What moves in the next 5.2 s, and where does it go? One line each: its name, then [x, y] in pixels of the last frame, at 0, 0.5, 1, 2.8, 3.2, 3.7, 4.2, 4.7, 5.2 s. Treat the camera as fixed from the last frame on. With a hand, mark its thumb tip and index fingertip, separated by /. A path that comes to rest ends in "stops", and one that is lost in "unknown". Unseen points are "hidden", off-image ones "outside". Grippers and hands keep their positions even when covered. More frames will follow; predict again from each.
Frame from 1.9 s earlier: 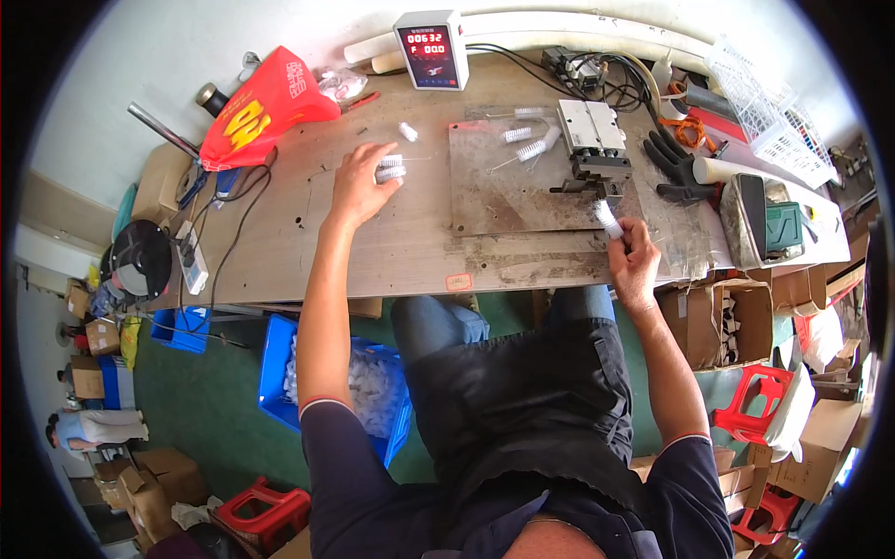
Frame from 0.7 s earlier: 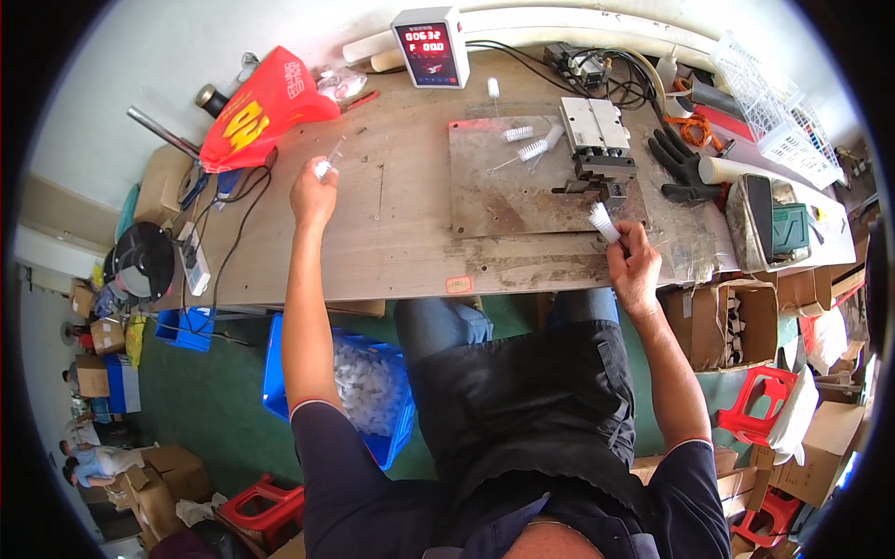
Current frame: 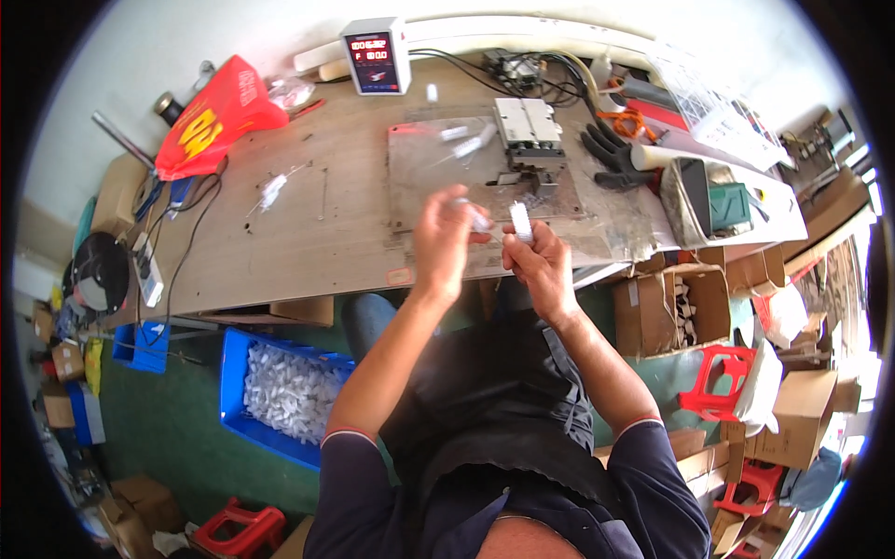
bunch of white bristle brushes: [522, 221] [512, 227] [493, 197] [431, 151] [488, 183] [456, 181] [484, 133] [494, 135] [401, 88]
left hand: [467, 204]/[465, 191] [511, 212]/[511, 211] [517, 205]/[511, 207] [449, 143]/[443, 137] [496, 183]/[492, 173] [472, 181]/[468, 176] [481, 178]/[486, 179] [487, 185]/[494, 186] [397, 127]/[404, 127]
right hand: [508, 239]/[505, 232] [518, 250]/[510, 245] [526, 248]/[527, 249] [543, 205]/[545, 214] [547, 196]/[548, 210] [555, 193]/[550, 202] [495, 228]/[501, 223] [499, 236]/[503, 228] [536, 214]/[538, 218]

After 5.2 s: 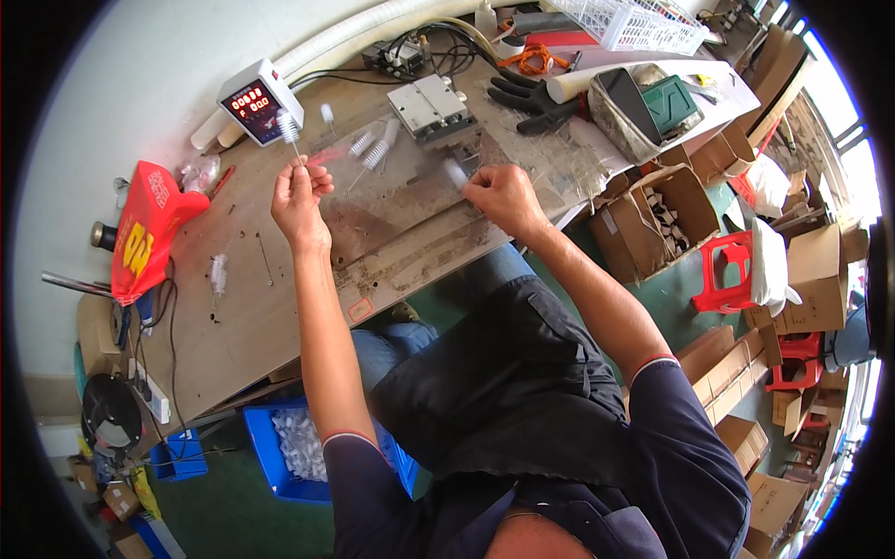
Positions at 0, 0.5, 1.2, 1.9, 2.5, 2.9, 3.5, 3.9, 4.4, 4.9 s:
bunch of white bristle brushes: [288, 129] [291, 139] [431, 145] [419, 160] [470, 179] [330, 164] [402, 182] [423, 196] [314, 151] [327, 155]
white bristle brush: [375, 155] [375, 155] [375, 155] [375, 155] [375, 155] [375, 155] [433, 164] [467, 175] [461, 167] [464, 163]
left hand: [301, 167]/[308, 164] [306, 173]/[304, 171] [408, 181]/[404, 175] [398, 198]/[399, 192] [453, 216]/[453, 215] [345, 184]/[340, 185] [426, 196]/[423, 208] [439, 207]/[441, 208] [327, 156]/[328, 151] [332, 161]/[331, 154]
right hand: [469, 192]/[474, 193] [472, 183]/[475, 188] [471, 178]/[477, 188] [470, 177]/[472, 179] [459, 191]/[462, 194] [463, 181]/[456, 182] [453, 190]/[449, 192] [469, 197]/[470, 205] [469, 184]/[476, 191] [472, 180]/[480, 187]

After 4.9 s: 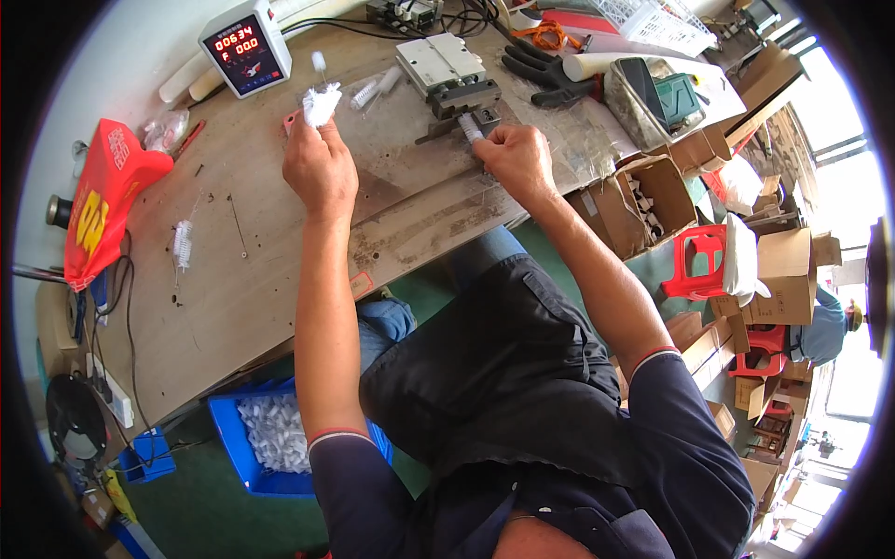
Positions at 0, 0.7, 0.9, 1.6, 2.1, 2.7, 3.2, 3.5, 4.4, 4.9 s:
bunch of white bristle brushes: [320, 105] [347, 113] [401, 122] [399, 134] [363, 121] [361, 100] [396, 148] [434, 173] [309, 113] [326, 115]
white bristle brush: [470, 129] [460, 122] [460, 121] [427, 106] hidden hidden hidden hidden hidden hidden
white bristle brush: [389, 80] [389, 80] [389, 80] [389, 80] [389, 80] [413, 92] [440, 107] [471, 135] stops
left hand: [326, 112]/[324, 106] [349, 119]/[344, 108] [397, 130]/[392, 117] [387, 142]/[395, 126] [395, 136]/[406, 137] [358, 115]/[340, 115] [423, 159]/[419, 182] [462, 178]/[464, 200] [325, 111]/[324, 110] [333, 121]/[327, 109]
right hand: [480, 146]/[486, 155] [476, 131]/[484, 150] [480, 136]/[484, 153] [481, 133]/[484, 149] [479, 131]/[476, 142] [477, 138]/[474, 147] [457, 155]/[451, 155] [470, 170]/[459, 178] [482, 152]/[486, 163] [479, 147]/[480, 155]

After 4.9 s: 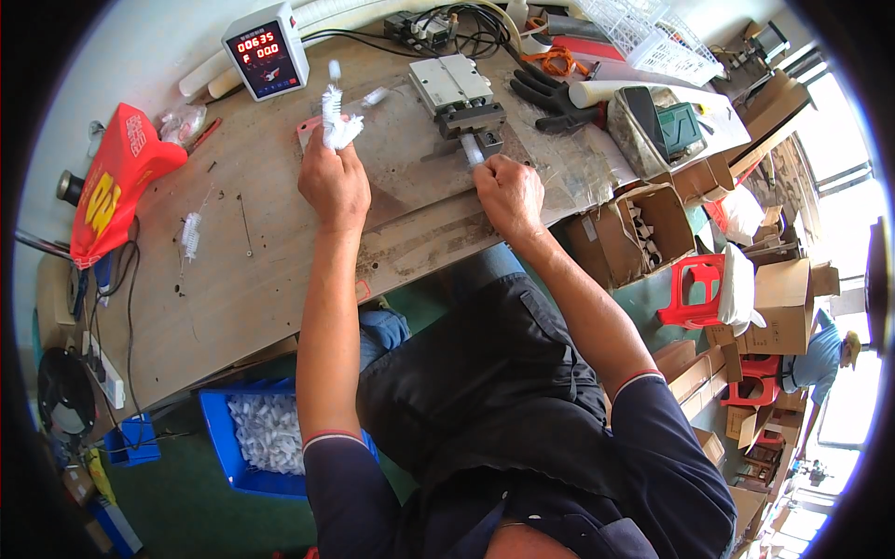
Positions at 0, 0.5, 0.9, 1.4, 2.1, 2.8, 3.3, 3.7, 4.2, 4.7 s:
bunch of white bristle brushes: [338, 126] [435, 156] [448, 152] [399, 162] [349, 116] [351, 109] [438, 214] [441, 184] [335, 77] [299, 113]
left hand: [345, 132]/[340, 121] [415, 164]/[414, 146] [416, 165]/[418, 156] [428, 179]/[434, 184] [369, 133]/[373, 141] [352, 120]/[344, 111] [426, 218]/[430, 200] [443, 191]/[439, 170] [327, 90]/[315, 90] [320, 123]/[316, 122]
right hand: [482, 168]/[483, 176] [476, 162]/[483, 177] [480, 158]/[483, 171] [491, 161]/[483, 142] [486, 164]/[473, 172] [475, 172]/[467, 174] [449, 208]/[440, 186] [448, 205]/[454, 147] [442, 203]/[444, 178] [442, 202]/[441, 187]

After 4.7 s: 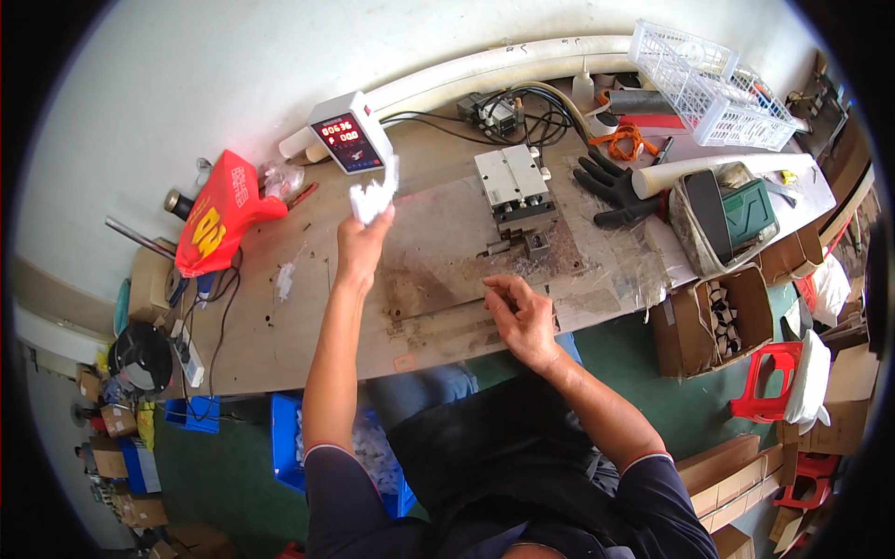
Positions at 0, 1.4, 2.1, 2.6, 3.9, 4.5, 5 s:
bunch of white bristle brushes: [371, 200] [405, 206] [411, 213] [410, 215] [465, 275] [337, 264] [224, 281]
white bristle brush: [392, 170] [529, 244] [528, 240] [528, 241] [482, 239] hidden hidden
left hand: [388, 211]/[386, 208] [410, 209]/[402, 196] [404, 217]/[400, 208] [401, 219]/[398, 208] [447, 271]/[455, 256] [363, 265]/[378, 263] [249, 277]/[255, 278]
right hand: [485, 297]/[487, 281] [533, 263]/[539, 269] [530, 261]/[538, 267] [530, 261]/[537, 268] [540, 252]/[533, 268] [532, 247]/[528, 271] [531, 249]/[528, 270]

